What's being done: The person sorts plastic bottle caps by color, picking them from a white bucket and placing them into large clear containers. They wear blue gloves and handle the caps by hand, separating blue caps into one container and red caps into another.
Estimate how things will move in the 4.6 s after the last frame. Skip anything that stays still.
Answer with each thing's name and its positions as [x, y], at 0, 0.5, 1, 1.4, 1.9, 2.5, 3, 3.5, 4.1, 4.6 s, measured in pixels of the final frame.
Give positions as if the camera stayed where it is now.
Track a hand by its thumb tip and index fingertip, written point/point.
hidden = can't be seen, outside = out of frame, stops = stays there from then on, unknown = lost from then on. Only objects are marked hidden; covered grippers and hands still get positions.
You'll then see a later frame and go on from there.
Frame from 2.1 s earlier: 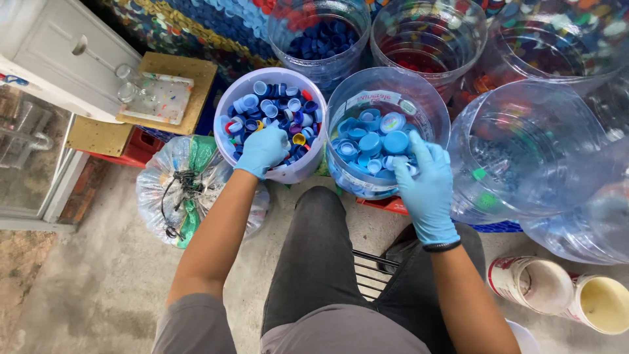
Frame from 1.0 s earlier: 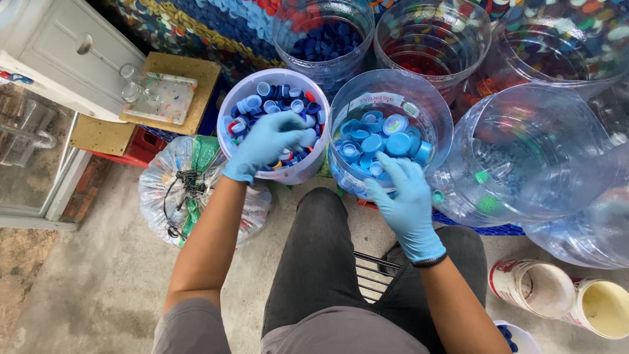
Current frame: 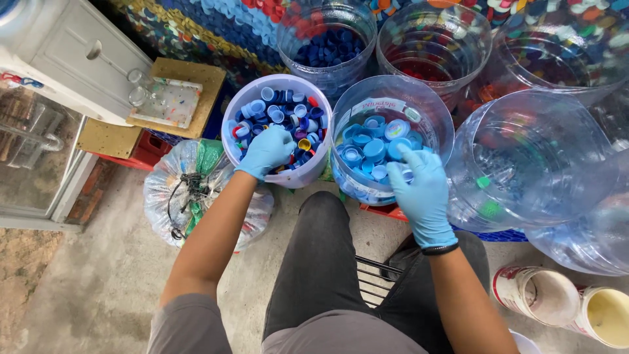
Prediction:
white bottle cap: hidden [363, 159] outside outside hidden hidden hidden hidden hidden hidden
dark blue bottle cap: hidden hidden hidden hidden hidden [342, 151] [330, 64] hidden hidden hidden
left hand: [293, 145]/[292, 148] [360, 157]/[364, 156] [277, 158]/[268, 164] [278, 169]/[272, 166] [283, 143]/[285, 136] [338, 152]/[338, 153] [284, 152]/[285, 141] [290, 138]/[286, 130] [306, 102]/[304, 93] [280, 119]/[285, 106]
right hand: [390, 165]/[396, 145] [356, 170]/[369, 141] outside outside unknown

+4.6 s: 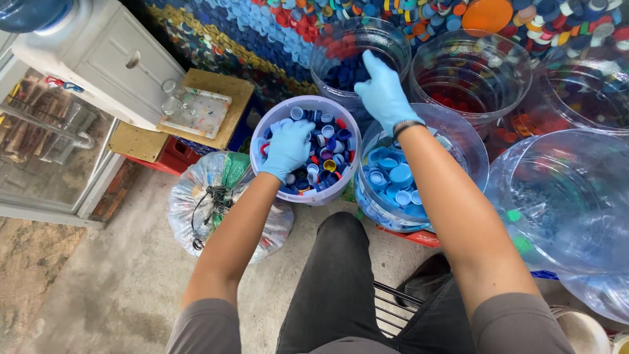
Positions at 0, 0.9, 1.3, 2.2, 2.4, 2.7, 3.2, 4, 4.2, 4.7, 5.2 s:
left hand: [306, 140]/[313, 126] [317, 126]/[312, 116] [318, 122]/[310, 116] [318, 117]/[315, 110] [301, 143]/[303, 146] [312, 136]/[313, 129] [316, 133]/[315, 122] [333, 117]/[330, 105] [303, 125]/[303, 116] [292, 164]/[298, 149] [295, 160]/[293, 145]
right hand: [360, 83]/[367, 50] [344, 126]/[340, 107] [345, 131]/[339, 110] [343, 106]/[342, 76] [361, 69]/[383, 20] [370, 77]/[378, 46] [355, 104]/[350, 81] [327, 129]/[323, 103] [339, 123]/[334, 104] [354, 86]/[361, 65] [335, 121]/[334, 103]

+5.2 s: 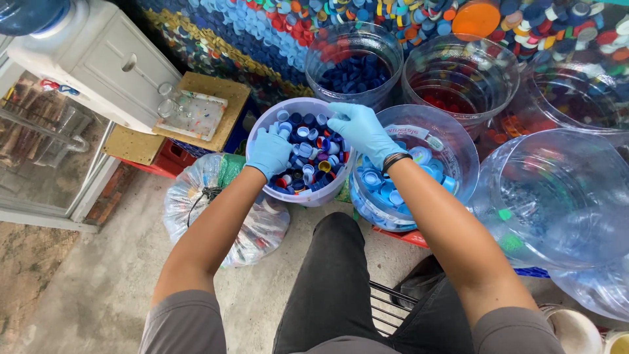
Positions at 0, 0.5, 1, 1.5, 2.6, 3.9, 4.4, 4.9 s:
bunch of dark blue caps: hidden hidden hidden hidden hidden hidden [303, 150] [312, 128]
left hand: [289, 163]/[287, 148] [294, 167]/[293, 152] [322, 139]/[322, 118] [294, 130]/[296, 116] [311, 137]/[304, 115] [295, 159]/[291, 146] [302, 155]/[303, 144] [319, 142]/[318, 110]
right hand: [327, 124]/[326, 107] [326, 131]/[323, 113] [316, 127]/[316, 117] [341, 100]/[340, 95] [315, 121]/[320, 104] [345, 105]/[350, 90] [338, 118]/[341, 103] [315, 125]/[315, 119]

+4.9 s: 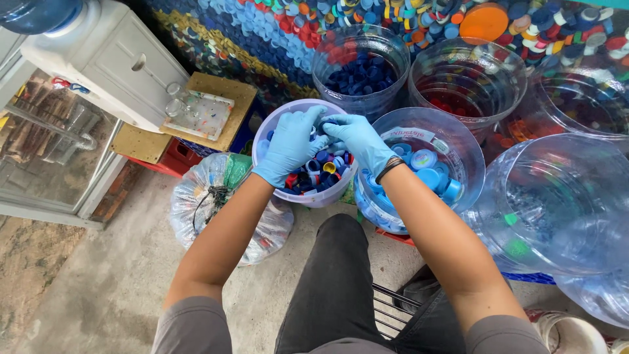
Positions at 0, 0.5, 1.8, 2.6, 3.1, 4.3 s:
left hand: [324, 142]/[325, 111] [289, 153]/[291, 147] [311, 145]/[315, 124] [318, 157]/[326, 141] [330, 145]/[334, 137] [350, 134]/[348, 123]
right hand: [321, 126]/[321, 120] [362, 76]/[362, 67] [312, 146]/[310, 132] [355, 82]/[375, 62] [349, 112]/[346, 97] [346, 114]/[345, 97]

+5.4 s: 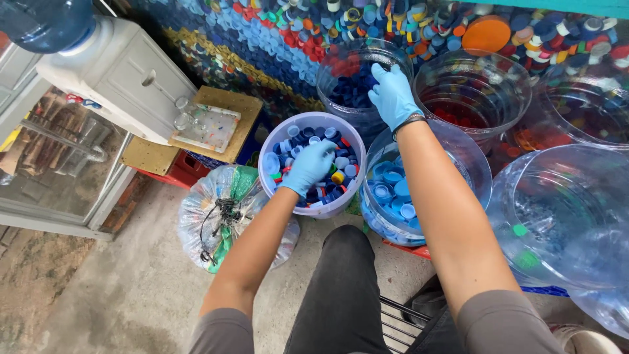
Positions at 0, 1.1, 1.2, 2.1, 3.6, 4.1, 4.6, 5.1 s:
bunch of dark blue caps: hidden hidden hidden hidden hidden [313, 139] [327, 120] [322, 121]
left hand: [333, 156]/[337, 149] [352, 155]/[350, 153] [346, 143]/[345, 143] [321, 138]/[329, 125] [314, 157]/[316, 147] [314, 147]/[312, 141] [326, 139]/[324, 124] [323, 143]/[314, 117]
right hand: [376, 64]/[392, 64] [363, 104]/[364, 89] [354, 112]/[355, 96] [323, 153]/[318, 125] [359, 113]/[362, 93] [338, 131]/[340, 114] [318, 117]/[322, 106] [318, 117]/[319, 108]

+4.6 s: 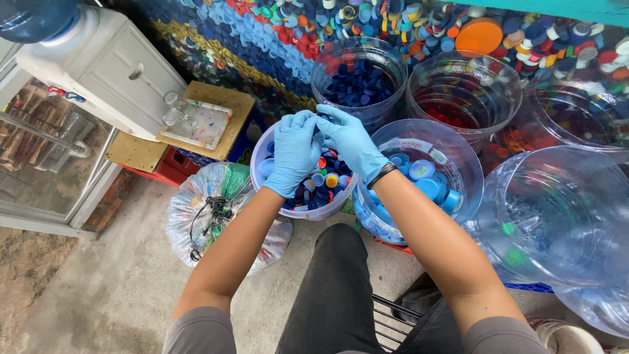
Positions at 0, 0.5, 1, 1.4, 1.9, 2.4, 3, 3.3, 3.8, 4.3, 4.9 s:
left hand: [321, 138]/[319, 123] [318, 142]/[309, 116] [302, 163]/[307, 151] [301, 151]/[299, 153] [320, 140]/[322, 139] [337, 169]/[334, 154] [332, 170]/[331, 154] [330, 167]/[334, 152] [330, 150]/[331, 141] [333, 163]/[336, 154] [342, 155]/[343, 150]
right hand: [314, 115]/[317, 105] [313, 116]/[314, 107] [365, 84]/[384, 69] [341, 121]/[340, 105] [325, 136]/[321, 117] [351, 111]/[357, 83] [356, 116]/[361, 93] [356, 120]/[360, 96] [338, 147]/[331, 124] [344, 127]/[351, 110] [349, 127]/[345, 105]

